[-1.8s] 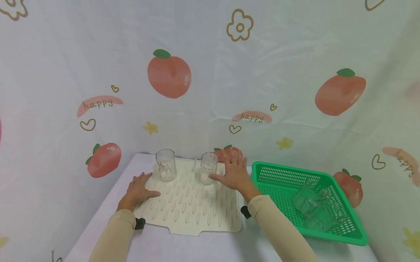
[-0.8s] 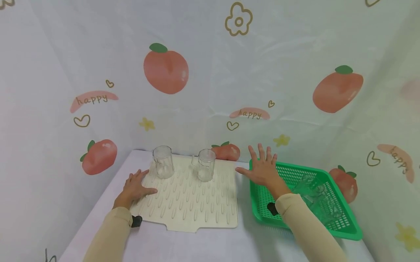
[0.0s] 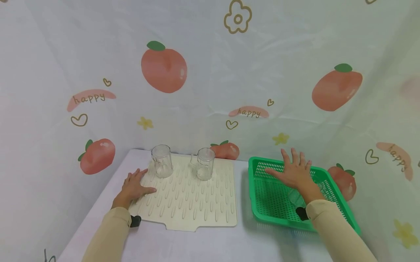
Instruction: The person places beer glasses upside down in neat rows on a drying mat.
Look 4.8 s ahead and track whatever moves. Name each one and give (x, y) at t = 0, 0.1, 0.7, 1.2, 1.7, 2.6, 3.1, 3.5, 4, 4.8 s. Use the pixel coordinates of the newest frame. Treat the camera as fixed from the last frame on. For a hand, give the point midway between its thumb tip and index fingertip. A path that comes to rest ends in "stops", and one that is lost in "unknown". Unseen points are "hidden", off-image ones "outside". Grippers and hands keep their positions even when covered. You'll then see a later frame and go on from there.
clear glass beer mug: (300, 194) (300, 194) (300, 194) (300, 194) (302, 190) (299, 183) (293, 176) (287, 168) (276, 163) (245, 162)
right hand: (274, 160) (277, 162) (295, 174) (301, 178) (301, 180) (299, 172) (295, 165) (290, 157) (280, 152) (253, 155)

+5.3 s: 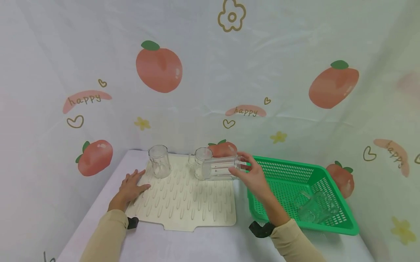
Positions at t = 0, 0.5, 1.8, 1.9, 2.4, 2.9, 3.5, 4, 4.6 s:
clear glass beer mug: (221, 168) (210, 173) (183, 187) (181, 188) (171, 186) (166, 185) (166, 187) (163, 183) (162, 185)
right hand: (232, 161) (221, 168) (194, 183) (192, 183) (182, 181) (176, 180) (176, 182) (174, 181) (171, 184)

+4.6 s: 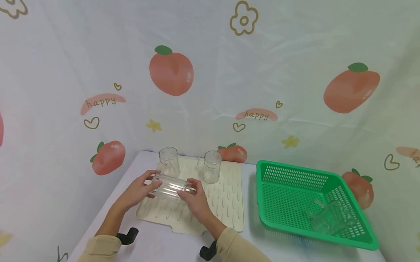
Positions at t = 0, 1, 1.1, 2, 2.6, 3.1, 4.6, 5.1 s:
clear glass beer mug: (171, 187) (169, 188) (169, 188) (173, 190) (169, 187) (163, 188) stops
left hand: (158, 179) (164, 178) (160, 174) (145, 180) (147, 183) stops
right hand: (180, 186) (171, 199) (172, 198) (167, 194) (164, 191) (160, 194) (164, 194) (167, 193)

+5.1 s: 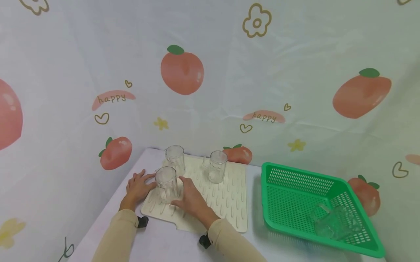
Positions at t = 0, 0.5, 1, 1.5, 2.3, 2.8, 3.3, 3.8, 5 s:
right hand: (173, 191) (175, 184) (178, 181) (186, 180) (210, 178) (235, 172) (261, 171) (292, 175) (327, 202)

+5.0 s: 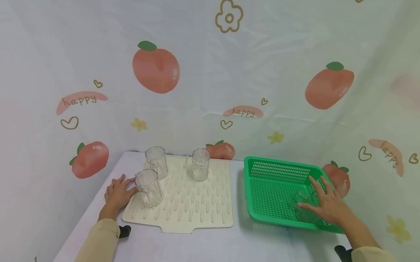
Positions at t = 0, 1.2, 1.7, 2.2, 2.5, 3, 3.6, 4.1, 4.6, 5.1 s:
clear glass beer mug: (310, 208) (307, 206) (299, 189) (286, 181) (278, 178) (269, 174) (255, 175) (235, 176) (220, 181) (205, 183)
right hand: (305, 190) (303, 202) (299, 187) (291, 180) (285, 177) (279, 172) (265, 174) (245, 176) (227, 181) (213, 185)

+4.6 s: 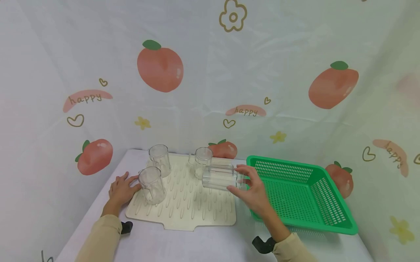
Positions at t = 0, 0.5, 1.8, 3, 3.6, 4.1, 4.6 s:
clear glass beer mug: (222, 178) (208, 181) (199, 186) (199, 187) (198, 188) (197, 189) (194, 189)
left hand: (135, 183) (135, 182) (158, 158) (192, 184) (192, 187) stops
right hand: (230, 180) (215, 183) (206, 188) (205, 191) (205, 190) (201, 185) (201, 191)

